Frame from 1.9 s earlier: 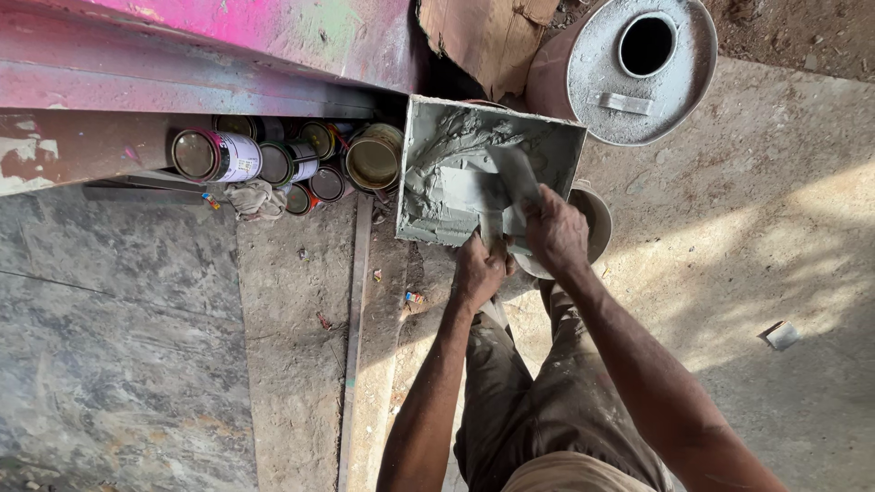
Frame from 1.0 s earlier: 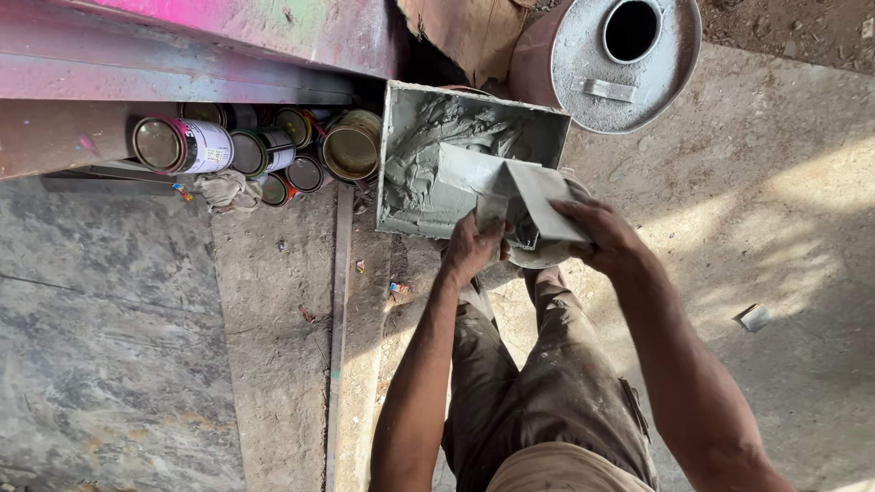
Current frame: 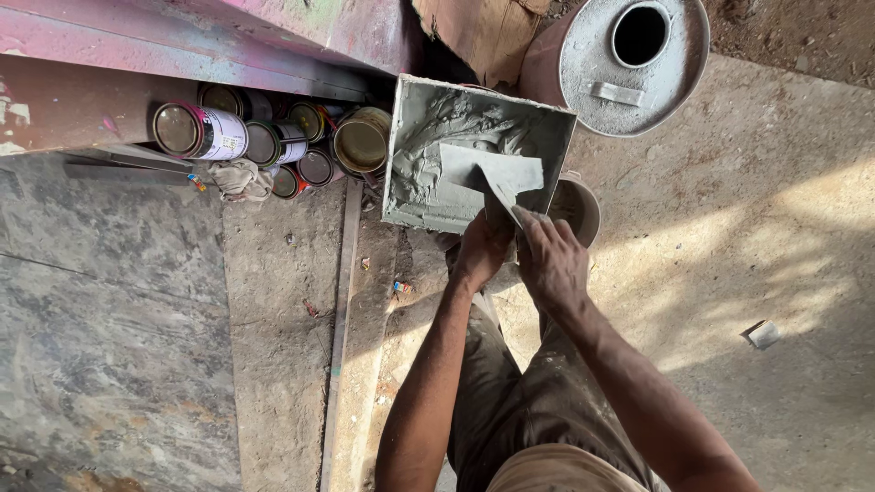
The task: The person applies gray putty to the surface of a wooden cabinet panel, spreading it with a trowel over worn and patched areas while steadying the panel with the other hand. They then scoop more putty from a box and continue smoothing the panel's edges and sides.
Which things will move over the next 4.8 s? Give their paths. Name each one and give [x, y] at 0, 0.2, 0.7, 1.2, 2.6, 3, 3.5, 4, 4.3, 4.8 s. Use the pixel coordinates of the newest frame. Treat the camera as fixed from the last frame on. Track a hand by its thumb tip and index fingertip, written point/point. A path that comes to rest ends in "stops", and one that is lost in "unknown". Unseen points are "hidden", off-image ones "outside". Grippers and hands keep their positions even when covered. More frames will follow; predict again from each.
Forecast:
wide putty knife with handle: [494, 183] [496, 193] [500, 199] [493, 176] [516, 229] [484, 214] [488, 226] [484, 216] [474, 232] [478, 219]
flat square metal scraper: [500, 195] [528, 169] [531, 165] [573, 194] [551, 126] stops
left hand: [519, 213]/[519, 207] [520, 226]/[520, 225] [521, 231]/[526, 224] [500, 199]/[459, 173] [505, 243]/[537, 279] [394, 233]/[422, 224] [394, 224]/[412, 224] [380, 226]/[418, 215] [379, 234]/[415, 225] [364, 239]/[404, 226]
right hand: [522, 227]/[523, 204] [536, 189]/[535, 172] [538, 187]/[539, 179] [588, 222]/[587, 202] [517, 255]/[504, 222] [487, 215]/[494, 209] [484, 228]/[485, 227] [485, 219]/[478, 211] [461, 245]/[454, 227] [467, 224]/[463, 220]

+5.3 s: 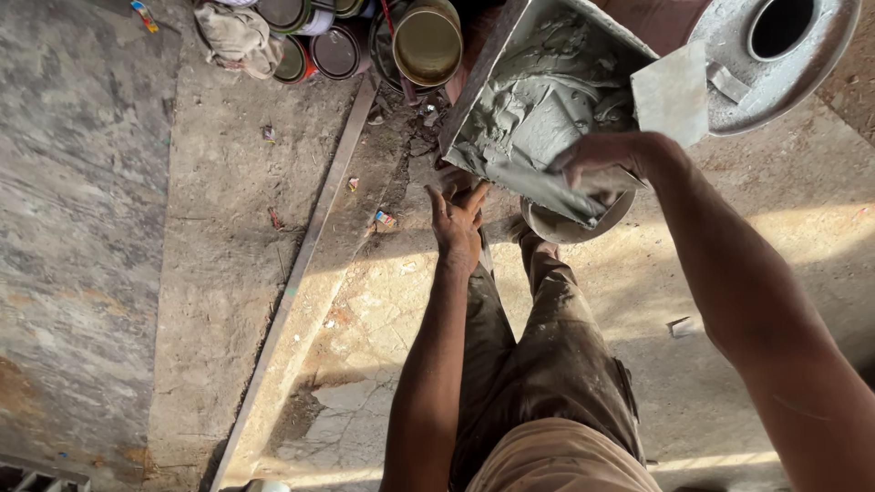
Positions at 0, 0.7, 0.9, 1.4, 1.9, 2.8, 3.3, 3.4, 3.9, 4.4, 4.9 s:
wide putty knife with handle: [563, 186] [560, 219] [578, 249] [651, 397] outside outside outside outside outside outside outside
left hand: [420, 172]/[450, 167] [437, 162]/[461, 162] [415, 184]/[412, 183] [437, 263]/[435, 276] [717, 400]/[728, 381] outside outside outside outside outside outside
right hand: [561, 188]/[534, 167] [568, 219]/[536, 204] [584, 247]/[548, 229] [660, 423]/[650, 389] outside outside outside outside outside outside outside

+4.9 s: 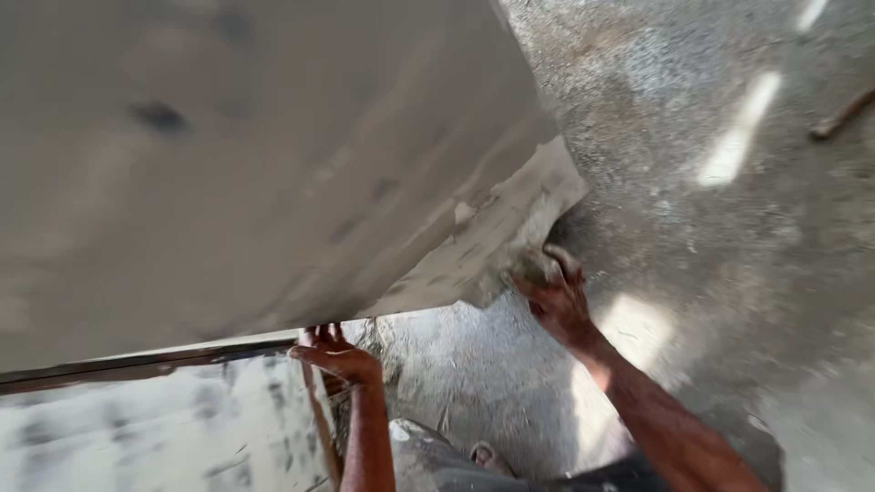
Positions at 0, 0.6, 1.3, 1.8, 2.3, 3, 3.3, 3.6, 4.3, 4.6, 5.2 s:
wide putty knife with handle: [520, 257] [525, 216] [571, 158] [484, 188] [388, 288] [569, 180] [577, 126] [504, 178] [385, 304] [518, 261] [578, 168]
left hand: [283, 349]/[300, 300] [324, 347]/[336, 300] [335, 319]/[361, 279] [326, 312]/[370, 278] [254, 352]/[303, 298] [288, 332]/[319, 281] [287, 328]/[319, 278] [276, 335]/[320, 282] [261, 338]/[326, 282] [311, 338]/[348, 283] [336, 327]/[362, 285]
right hand: [531, 289]/[504, 274] [522, 240]/[504, 218] [554, 181]/[572, 132] [466, 231]/[484, 187] [357, 311]/[372, 280] [549, 214]/[579, 174] [562, 149]/[580, 98] [499, 222]/[506, 176] [393, 342]/[389, 313] [509, 275]/[517, 242] [564, 185]/[567, 159]

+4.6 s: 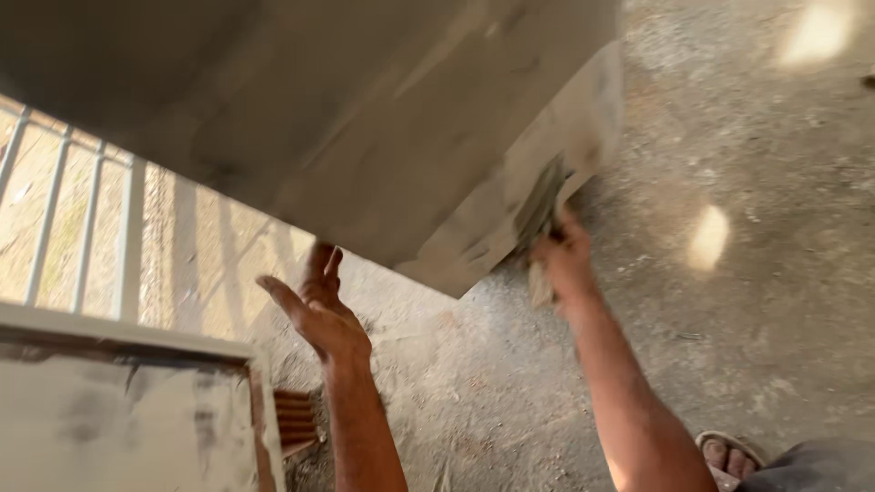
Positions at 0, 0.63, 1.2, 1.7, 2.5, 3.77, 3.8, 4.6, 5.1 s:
wide putty knife with handle: [543, 219] [607, 111] [495, 215] [408, 291] [621, 85] [534, 282] [554, 271] [583, 162] [602, 176]
left hand: [260, 288]/[323, 233] [300, 297]/[341, 258] [297, 305]/[349, 261] [300, 323]/[353, 272] [300, 297]/[337, 249] [304, 303]/[345, 254] [308, 303]/[346, 255] [309, 303]/[331, 258] [316, 307]/[334, 263]
right hand: [533, 236]/[540, 197] [592, 130]/[593, 104] [476, 235]/[506, 209] [363, 300]/[405, 269] [608, 110]/[623, 76] [533, 302]/[532, 265] [551, 289]/[556, 252] [559, 182]/[574, 166] [594, 203]/[603, 171]

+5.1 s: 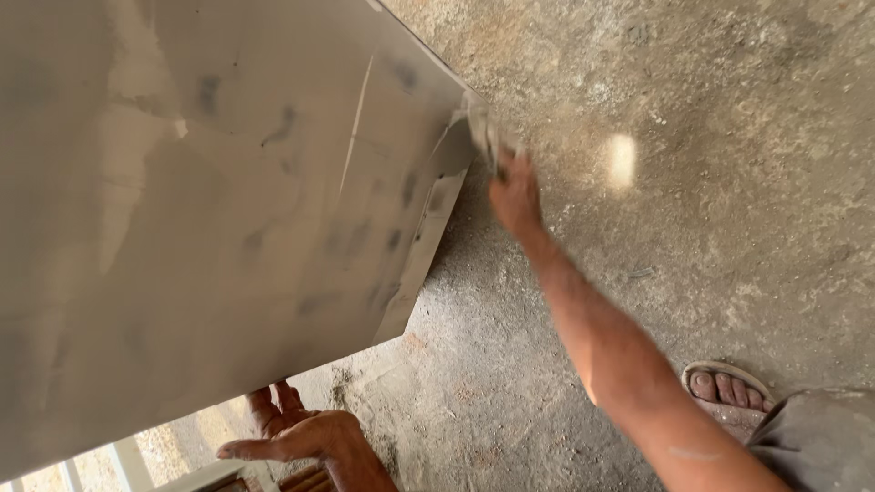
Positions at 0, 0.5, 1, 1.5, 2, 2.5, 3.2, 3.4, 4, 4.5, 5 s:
wide putty knife with handle: [487, 139] [474, 121] [471, 117] [428, 247] [423, 235] [400, 328] [460, 301] [510, 163] [450, 190] [412, 292] [399, 358]
left hand: [222, 454]/[243, 373] [221, 452]/[240, 372] [214, 450]/[241, 378] [217, 452]/[244, 378] [235, 441]/[274, 374] [252, 452]/[283, 379] [258, 431]/[285, 367] [257, 421]/[281, 364] [245, 427]/[278, 369] [246, 438]/[280, 371] [253, 436]/[285, 368]
right hand: [492, 170]/[486, 134] [487, 163]/[476, 129] [465, 158]/[460, 116] [416, 283]/[407, 239] [416, 276]/[417, 229] [373, 348]/[385, 303] [446, 322]/[467, 283] [499, 190]/[516, 150] [454, 207]/[439, 187] [410, 330]/[397, 295] [400, 387]/[377, 360]

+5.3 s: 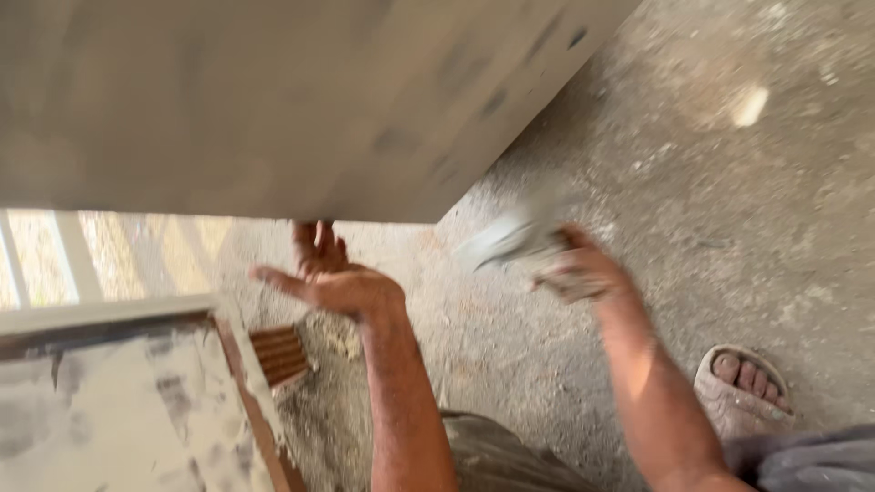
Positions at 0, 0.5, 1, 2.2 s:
wide putty knife with handle: [530, 246] [688, 17] outside hidden
left hand: [262, 280]/[297, 209] [235, 283]/[265, 212] outside unknown
right hand: [547, 262]/[525, 220] [687, 18]/[672, 16] outside unknown

